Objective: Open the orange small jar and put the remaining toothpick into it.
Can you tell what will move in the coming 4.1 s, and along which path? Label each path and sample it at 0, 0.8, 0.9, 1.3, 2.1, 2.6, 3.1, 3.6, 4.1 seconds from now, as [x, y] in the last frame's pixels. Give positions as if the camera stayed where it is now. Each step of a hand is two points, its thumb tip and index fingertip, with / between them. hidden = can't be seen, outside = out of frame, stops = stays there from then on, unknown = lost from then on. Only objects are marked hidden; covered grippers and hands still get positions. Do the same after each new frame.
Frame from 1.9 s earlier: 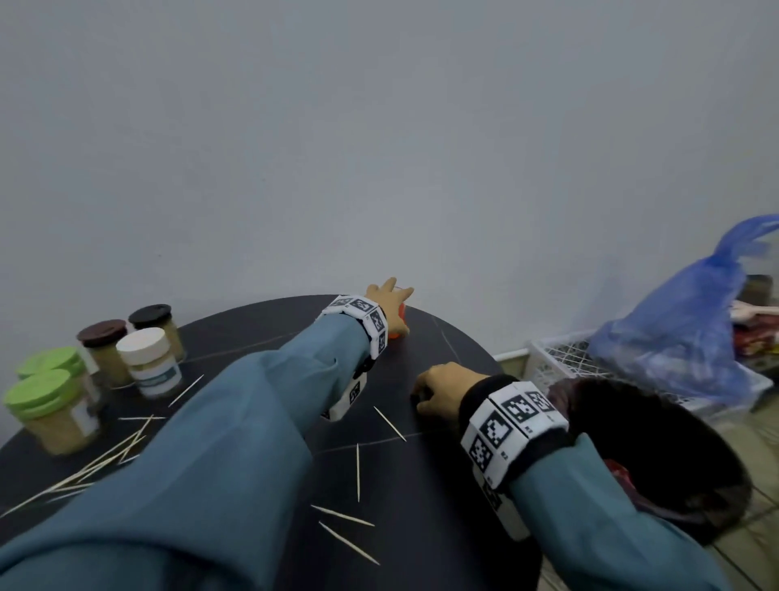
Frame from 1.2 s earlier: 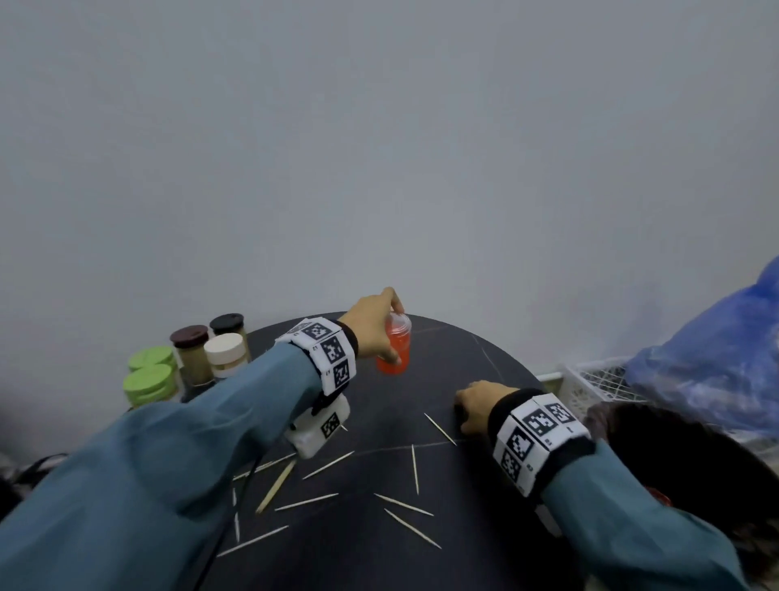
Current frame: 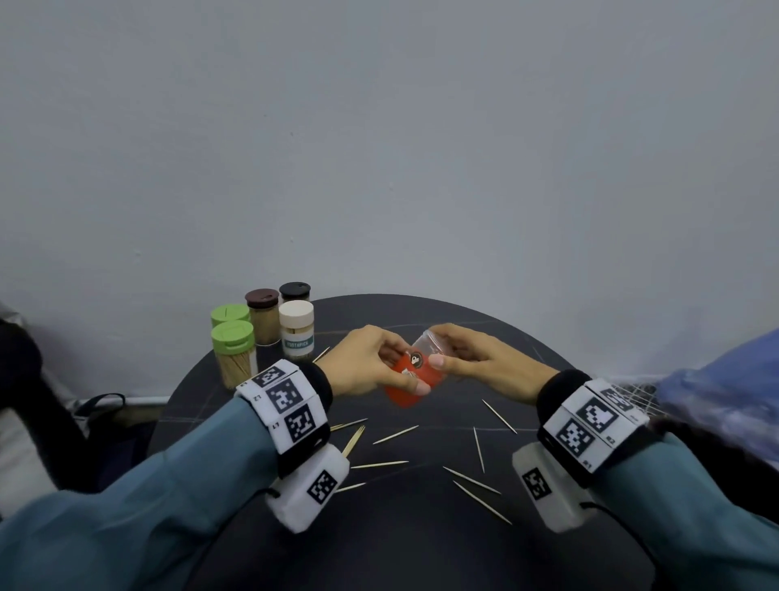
small orange jar: [410, 379] [432, 371] [432, 369] [424, 369] [426, 383] [420, 382] [386, 382] [339, 359] [328, 355]
clear plastic lid: [430, 347] [533, 402] [532, 400] [541, 397] stops
bunch of toothpicks: hidden hidden hidden hidden [483, 474] [484, 437] [399, 365] [373, 350] [367, 346]
left hand: [427, 389]/[421, 361] [441, 386]/[440, 351] [442, 384]/[439, 348] [439, 383]/[434, 346] [440, 392]/[435, 353] [435, 393]/[430, 355] [407, 398]/[403, 361] [367, 368]/[359, 334] [358, 361]/[350, 326]
right hand: [427, 357]/[416, 338] [531, 413]/[539, 382] [530, 413]/[534, 369] [488, 411]/[492, 402] [474, 463]/[474, 458] [479, 430]/[477, 434] [399, 354]/[395, 350] [408, 385]/[400, 373] [395, 377]/[360, 370]

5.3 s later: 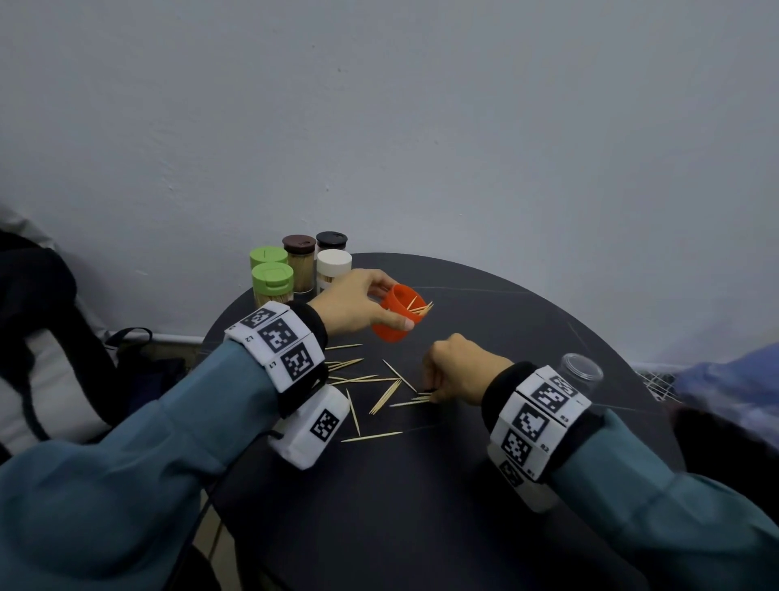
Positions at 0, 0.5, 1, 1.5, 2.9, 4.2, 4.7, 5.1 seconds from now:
small orange jar: [398, 312] [395, 308] [406, 315] [375, 307] [275, 307] [358, 313] [331, 306] [290, 287]
bunch of toothpicks: [419, 400] [439, 399] [437, 294] [391, 296] hidden hidden hidden hidden
bunch of toothpicks: [344, 364] [344, 364] [344, 364] [344, 364] [323, 362] [371, 294] [349, 296] hidden
left hand: [414, 323]/[404, 289] [411, 318]/[401, 283] [422, 328]/[411, 293] [391, 318]/[382, 287] [291, 314]/[282, 281] [375, 327]/[364, 290] [345, 315]/[336, 282] [305, 291]/[291, 257]
right hand: [431, 394]/[427, 386] [440, 404]/[440, 390] [450, 292]/[444, 285] [387, 272]/[381, 266] [337, 358]/[338, 354] [376, 286]/[378, 287] [368, 260]/[357, 259] [366, 313]/[337, 303]

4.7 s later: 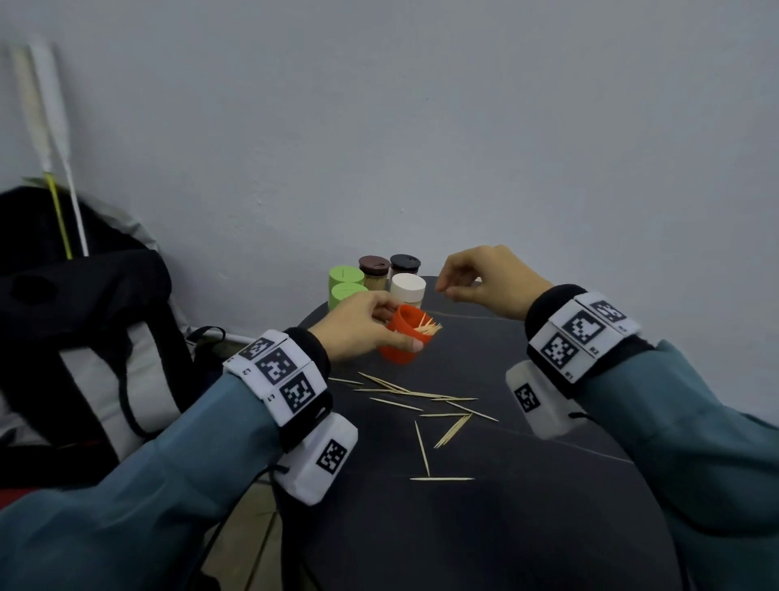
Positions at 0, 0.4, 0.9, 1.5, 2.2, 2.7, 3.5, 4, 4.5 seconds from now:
small orange jar: [407, 334] [369, 311] [359, 309] [354, 310] [362, 313] [373, 316] [393, 321] [414, 323] [440, 325]
bunch of toothpicks: [402, 391] [402, 391] [402, 391] [402, 391] [397, 389] [414, 392] [451, 366] [462, 349] [494, 263]
left hand: [421, 346]/[412, 310] [385, 318]/[371, 281] [377, 315]/[363, 278] [370, 317]/[356, 279] [381, 320]/[367, 283] [390, 323]/[377, 287] [409, 331]/[398, 295] [430, 332]/[414, 296] [455, 335]/[444, 304]
right hand: [448, 291]/[437, 288] [436, 342]/[405, 327] [403, 346]/[391, 341] [391, 361]/[375, 362] [389, 388]/[388, 370] [407, 398]/[412, 376] [444, 364]/[447, 364] [455, 349]/[451, 347] [489, 258]/[491, 256]

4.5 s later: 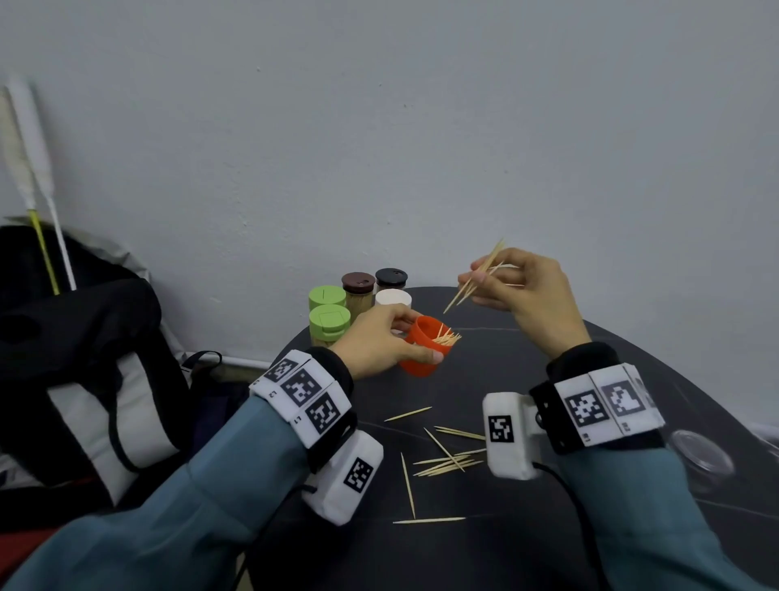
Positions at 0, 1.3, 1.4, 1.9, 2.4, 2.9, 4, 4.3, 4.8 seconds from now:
small orange jar: [425, 345] [417, 335] [418, 333] [421, 335] [409, 334] [404, 337] [418, 347] [439, 357] [449, 355]
bunch of toothpicks: [476, 275] [432, 333] [438, 340] [443, 343] [431, 340] hidden hidden hidden hidden
bunch of toothpicks: [448, 464] [448, 464] [448, 464] [448, 464] [448, 464] [444, 456] [490, 340] [462, 357] [471, 350]
left hand: [440, 355]/[429, 321] [433, 359]/[429, 315] [433, 358]/[427, 314] [436, 359]/[428, 313] [425, 357]/[414, 309] [421, 357]/[410, 306] [434, 367]/[424, 318] [455, 378]/[448, 329] [468, 376]/[462, 329]
right hand: [469, 271]/[472, 269] [435, 333]/[433, 325] [438, 327]/[436, 320] [436, 314]/[435, 330] [446, 359]/[446, 349] [458, 457]/[457, 436] [519, 347]/[513, 349] [470, 346]/[465, 345] [469, 339]/[458, 333]

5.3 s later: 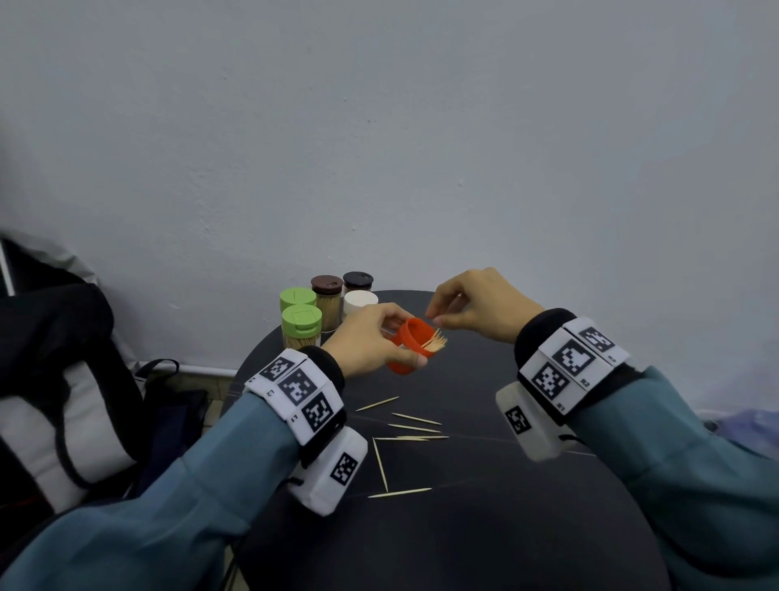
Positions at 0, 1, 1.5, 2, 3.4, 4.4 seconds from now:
small orange jar: [411, 345] [385, 335] [377, 334] [380, 339] [421, 348] [332, 339]
bunch of toothpicks: [415, 435] [415, 435] [415, 433] [448, 429] [440, 336] hidden
wooden toothpick: [377, 403] [377, 403] [377, 403] [377, 403] [377, 403] [385, 424]
left hand: [426, 360]/[418, 322] [401, 348]/[390, 309] [393, 347]/[381, 308] [397, 352]/[385, 312] [435, 360]/[428, 324] [347, 351]/[337, 313]
right hand: [433, 321]/[428, 319] [429, 336]/[430, 335] [410, 435]/[410, 425] [439, 435]/[444, 410] [433, 325]/[421, 322] [380, 417]/[375, 416]

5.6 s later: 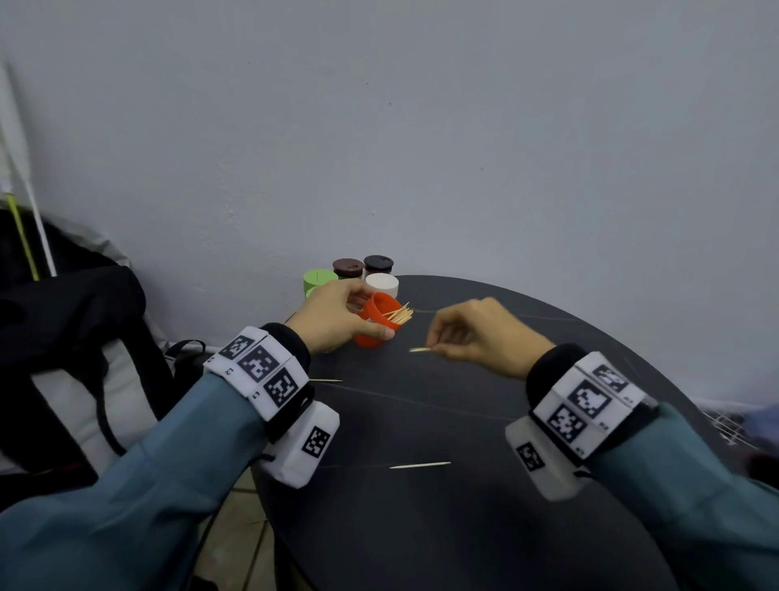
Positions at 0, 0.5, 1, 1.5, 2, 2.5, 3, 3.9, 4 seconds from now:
small orange jar: [377, 319] [421, 326] [375, 315] [281, 319] [337, 310] [394, 310] [414, 312] [464, 319] [466, 322]
wooden toothpick: [426, 350] [445, 292] hidden hidden hidden hidden hidden hidden hidden
wooden toothpick: [426, 350] [445, 291] hidden hidden hidden hidden hidden hidden hidden
wooden toothpick: [325, 380] [325, 380] [325, 380] [304, 379] [377, 397] [416, 461] [422, 418] [499, 295] [503, 299]
wooden toothpick: [420, 464] [420, 464] [420, 464] [420, 464] [420, 464] [419, 462] [421, 420] [493, 295] [496, 299]
left hand: [394, 332]/[383, 296] [436, 338]/[428, 304] [391, 326]/[379, 290] [299, 329]/[286, 294] [354, 321]/[342, 281] [410, 320]/[394, 280] [430, 321]/[417, 284] [482, 333]/[472, 297] [485, 336]/[475, 300]
right hand: [433, 351]/[429, 350] [442, 293]/[429, 295] [419, 270]/[414, 274] [317, 387]/[320, 369] [398, 393]/[386, 387] [423, 460]/[417, 453] [429, 417]/[428, 418] [490, 291]/[481, 294] [490, 295]/[482, 295]

